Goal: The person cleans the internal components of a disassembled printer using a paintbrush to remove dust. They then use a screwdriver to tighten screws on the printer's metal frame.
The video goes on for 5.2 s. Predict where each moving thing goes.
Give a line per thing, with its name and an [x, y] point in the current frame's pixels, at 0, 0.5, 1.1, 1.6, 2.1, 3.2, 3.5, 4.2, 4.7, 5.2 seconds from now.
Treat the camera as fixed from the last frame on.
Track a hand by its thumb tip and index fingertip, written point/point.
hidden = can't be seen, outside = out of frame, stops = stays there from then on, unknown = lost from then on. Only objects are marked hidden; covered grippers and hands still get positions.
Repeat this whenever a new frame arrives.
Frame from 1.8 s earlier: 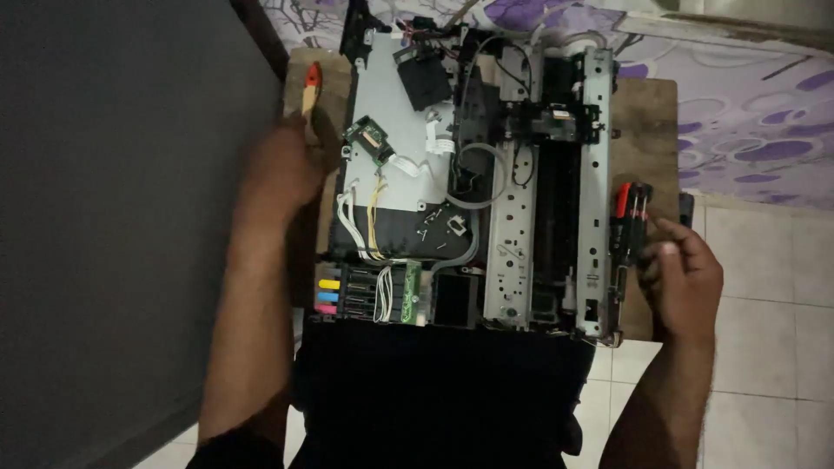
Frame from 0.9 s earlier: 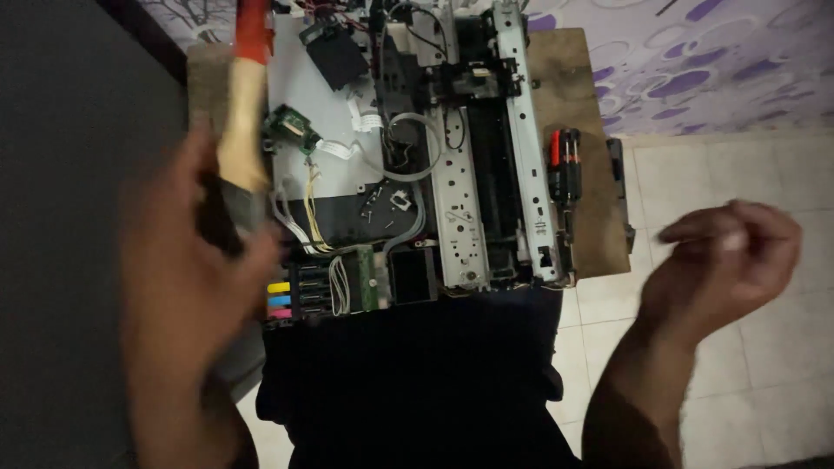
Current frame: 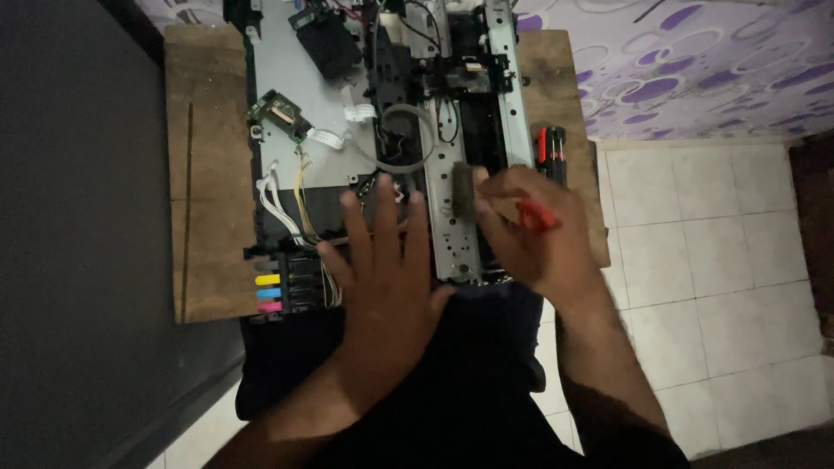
wooden paintbrush with red-tipped handle: [506, 203] [604, 227] [622, 230] [622, 228] [618, 231] [619, 233] [623, 234] [527, 179] [512, 186] [500, 201]
left hand: [452, 297]/[421, 197] [466, 307]/[449, 229] [451, 191]/[454, 185] [448, 182]/[470, 166] [442, 207]/[453, 207] [298, 204]/[327, 188] [315, 211]/[338, 192] [463, 306]/[441, 196] [462, 287]/[415, 191] [467, 291]/[407, 192]
right hand: [475, 203]/[481, 205] [568, 217]/[575, 209] [587, 217]/[593, 208] [588, 215]/[590, 206] [580, 218]/[587, 207] [584, 224]/[592, 214] [586, 226]/[594, 212] [494, 180]/[491, 159] [480, 188]/[479, 175] [473, 199]/[473, 197]

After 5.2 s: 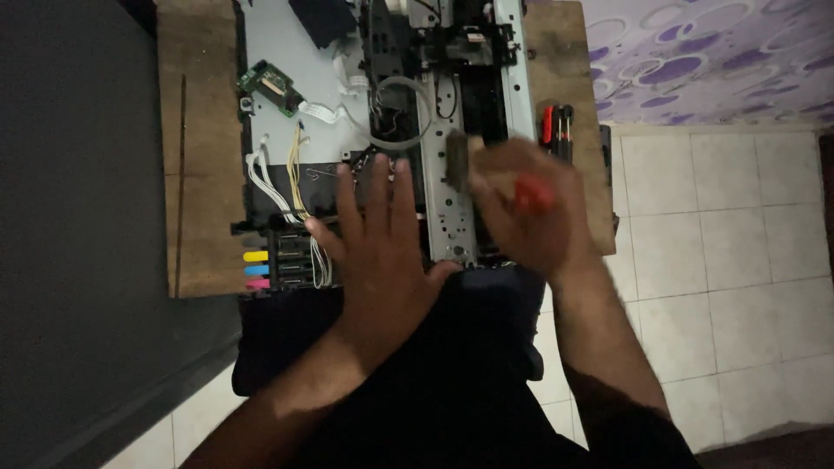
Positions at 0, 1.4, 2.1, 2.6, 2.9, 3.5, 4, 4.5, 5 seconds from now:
wooden paintbrush with red-tipped handle: [498, 177] [510, 218] [640, 170] [599, 153] [642, 177] [608, 179] [639, 183] [611, 166] [616, 191]
left hand: [464, 273]/[402, 167] [453, 270]/[424, 179] [460, 276]/[433, 180] [468, 278]/[446, 179] [471, 281]/[448, 179] [512, 286]/[496, 175] [532, 266]/[554, 176] [537, 270]/[518, 174] [527, 274]/[520, 177]
right hand: [469, 175]/[470, 173] [484, 221]/[476, 214] [603, 165]/[607, 145] [567, 148]/[570, 132] [597, 182]/[598, 163] [575, 183]/[579, 162] [600, 178]/[606, 154] [580, 165]/[586, 148] [586, 196]/[582, 194]

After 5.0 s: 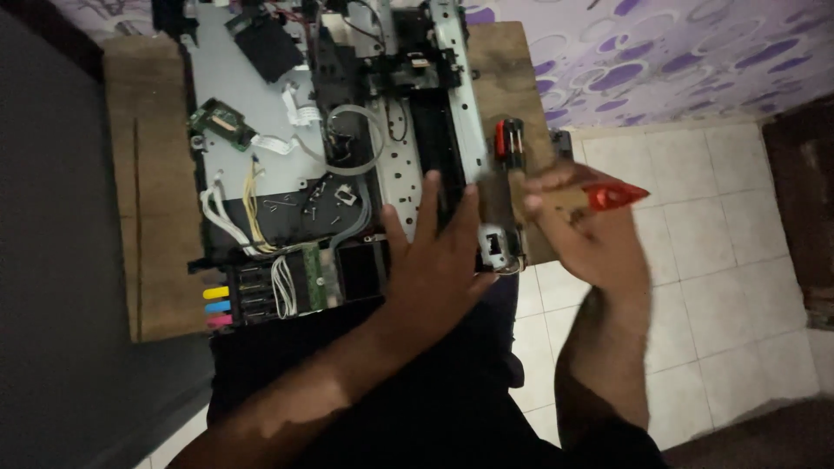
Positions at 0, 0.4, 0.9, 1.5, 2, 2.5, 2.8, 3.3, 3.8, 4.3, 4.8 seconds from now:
wooden paintbrush with red-tipped handle: [560, 199] [542, 142] [561, 269] [564, 255] [560, 262] [553, 272] [557, 285] [626, 259] [566, 259] [582, 273] [570, 277]
left hand: [494, 284]/[474, 192] [495, 278]/[475, 192] [496, 281]/[476, 190] [492, 283]/[477, 189] [493, 284]/[472, 185] [496, 290]/[462, 177] [499, 286]/[463, 171] [490, 283]/[483, 241] [488, 280]/[488, 238] [493, 282]/[474, 203] [493, 283]/[474, 192]
right hand: [534, 206]/[531, 204] [518, 144]/[511, 147] [535, 258]/[534, 262] [534, 246]/[536, 241] [527, 250]/[529, 254] [519, 255]/[526, 273] [518, 269]/[518, 273] [598, 235]/[598, 223] [542, 241]/[540, 246] [551, 255]/[553, 255] [536, 264]/[535, 262]

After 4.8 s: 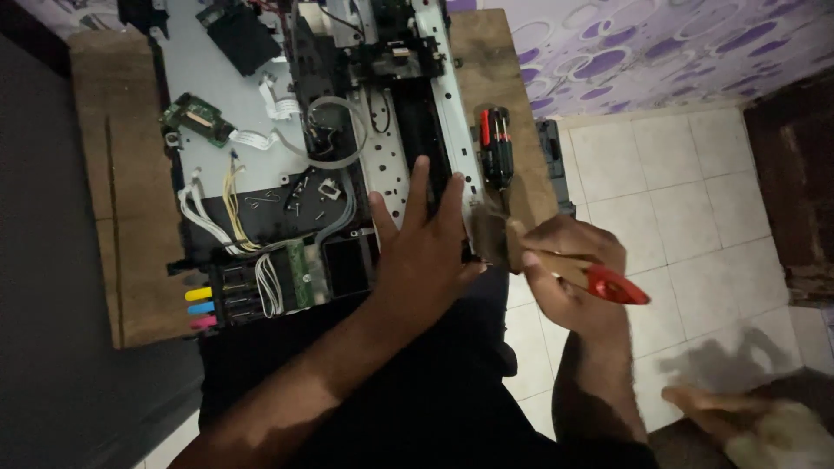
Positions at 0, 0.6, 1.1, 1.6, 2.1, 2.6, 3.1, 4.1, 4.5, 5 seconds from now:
wooden paintbrush with red-tipped handle: [556, 263] [550, 224] [554, 235] [540, 204] [545, 218] [540, 191] [535, 198] [547, 227] [571, 226] [618, 245]
left hand: [482, 273]/[458, 181] [483, 276]/[447, 170] [482, 273]/[444, 163] [486, 275]/[449, 163] [489, 272]/[445, 164] [487, 273]/[448, 169] [487, 276]/[450, 170] [491, 275]/[455, 166] [488, 277]/[462, 167] [496, 303]/[472, 191]
right hand: [523, 252]/[521, 250] [523, 211]/[524, 202] [522, 229]/[518, 229] [517, 196]/[517, 183] [516, 211]/[509, 212] [504, 184]/[506, 192] [504, 194]/[504, 204] [521, 218]/[518, 225] [542, 217]/[531, 216] [585, 238]/[585, 222]

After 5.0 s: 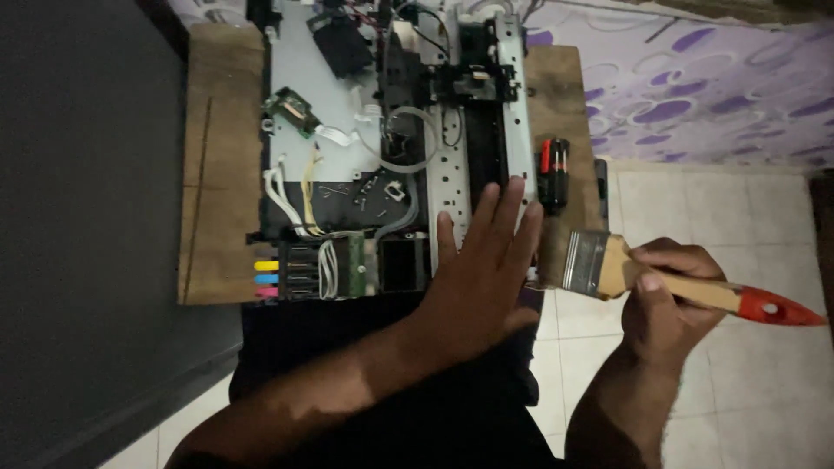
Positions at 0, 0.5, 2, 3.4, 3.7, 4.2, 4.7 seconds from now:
wooden paintbrush with red-tipped handle: [675, 285] [446, 199] [244, 152] stops
left hand: [537, 324]/[536, 210] [419, 251]/[410, 196] [322, 177]/[321, 154] [499, 226]/[486, 232] [588, 255]/[572, 262] [613, 264]/[632, 235] [591, 289]/[572, 194]
right hand: [642, 273]/[642, 258] [536, 316]/[568, 187] [584, 277]/[580, 272] [564, 284]/[572, 263] [555, 270]/[564, 245] [568, 264]/[584, 264] [594, 271]/[603, 268]

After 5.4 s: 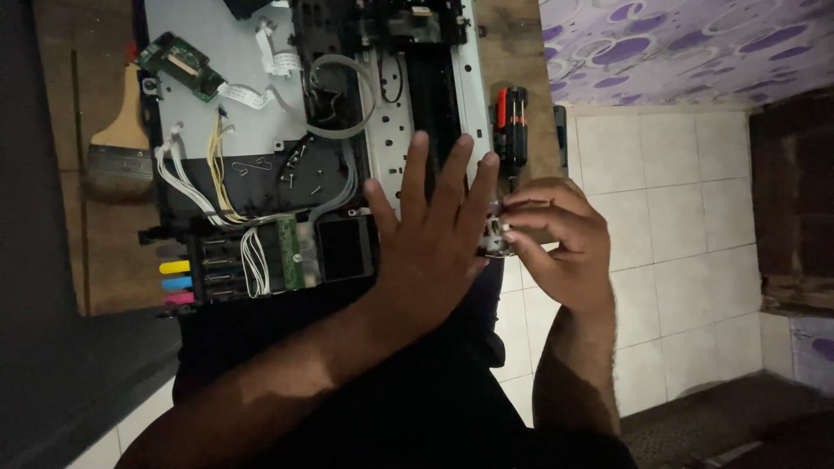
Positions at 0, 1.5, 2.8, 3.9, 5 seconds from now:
left hand: [479, 251]/[493, 157] [479, 261]/[485, 161] [484, 266]/[478, 159] [482, 267]/[477, 162] [488, 283]/[477, 143]
right hand: [501, 225]/[502, 218] [497, 227]/[494, 221] [488, 238]/[495, 221] [500, 230]/[499, 189] [582, 187]/[570, 175]

